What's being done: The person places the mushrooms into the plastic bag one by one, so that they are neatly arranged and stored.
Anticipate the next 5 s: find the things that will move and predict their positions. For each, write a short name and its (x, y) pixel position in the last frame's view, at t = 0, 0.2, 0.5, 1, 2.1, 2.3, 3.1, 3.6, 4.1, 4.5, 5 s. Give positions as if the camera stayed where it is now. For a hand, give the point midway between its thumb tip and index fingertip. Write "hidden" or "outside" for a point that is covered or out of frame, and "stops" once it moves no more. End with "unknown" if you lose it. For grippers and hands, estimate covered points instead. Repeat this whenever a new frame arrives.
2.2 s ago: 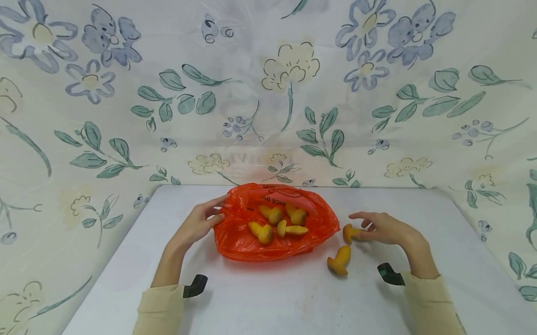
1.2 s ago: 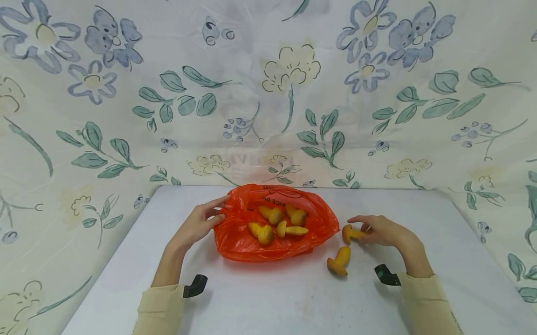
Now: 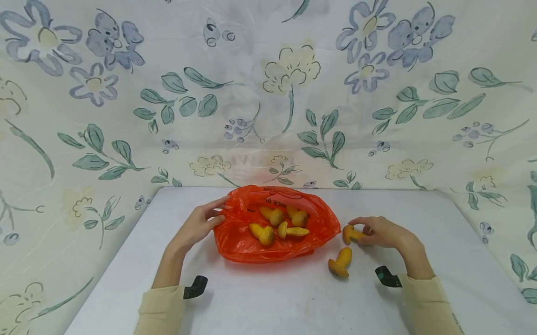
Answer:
yellow mushroom: (352, 234) (352, 234) (353, 231) (354, 227) (355, 219) (355, 218) (353, 214) (349, 215) (347, 214) (342, 214) (334, 209)
right hand: (338, 234) (338, 233) (338, 231) (340, 227) (342, 219) (342, 219) (340, 216) (337, 216) (334, 215) (330, 214) (321, 210)

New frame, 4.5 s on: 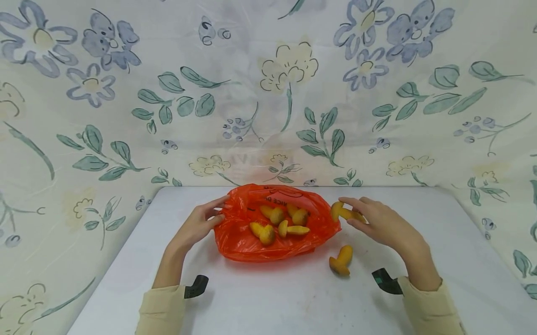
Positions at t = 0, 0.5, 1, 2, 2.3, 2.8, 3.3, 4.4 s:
yellow mushroom: (341, 212) (333, 208) (318, 205) (292, 209) (283, 212) (275, 214) (270, 215) (264, 218)
right hand: (329, 213) (320, 208) (304, 205) (279, 210) (271, 212) (262, 212) (257, 214) (250, 217)

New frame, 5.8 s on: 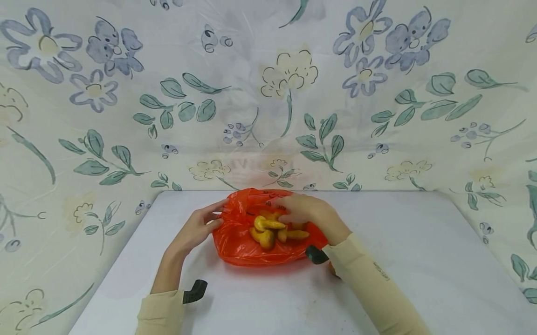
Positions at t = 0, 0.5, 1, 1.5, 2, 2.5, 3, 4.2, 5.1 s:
right hand: (261, 214) (266, 214) (276, 214) (290, 214) (306, 218) (318, 223) (328, 232) (327, 256) (324, 265)

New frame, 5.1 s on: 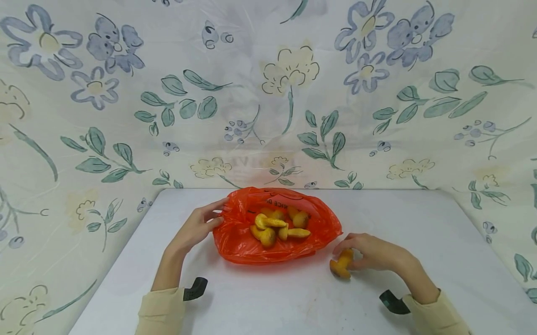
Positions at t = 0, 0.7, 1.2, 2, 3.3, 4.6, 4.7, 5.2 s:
yellow mushroom: (341, 264) (348, 264) (350, 258) (350, 255) (351, 248) (351, 227) (350, 225) (345, 212)
right hand: (325, 263) (333, 263) (336, 259) (336, 258) (337, 249) (339, 229) (339, 227) (334, 215)

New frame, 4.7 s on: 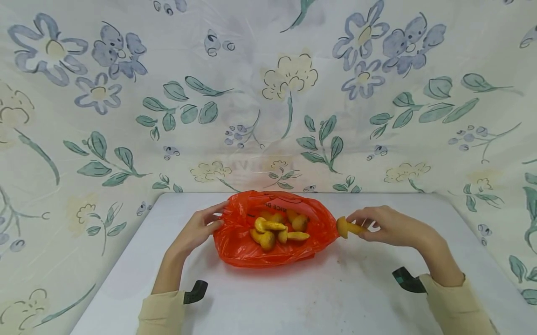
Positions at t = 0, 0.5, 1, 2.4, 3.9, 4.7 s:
yellow mushroom: (349, 227) (343, 215) (331, 208) (292, 219) (286, 217) (285, 219)
right hand: (338, 229) (333, 217) (319, 210) (282, 220) (276, 218) (275, 220)

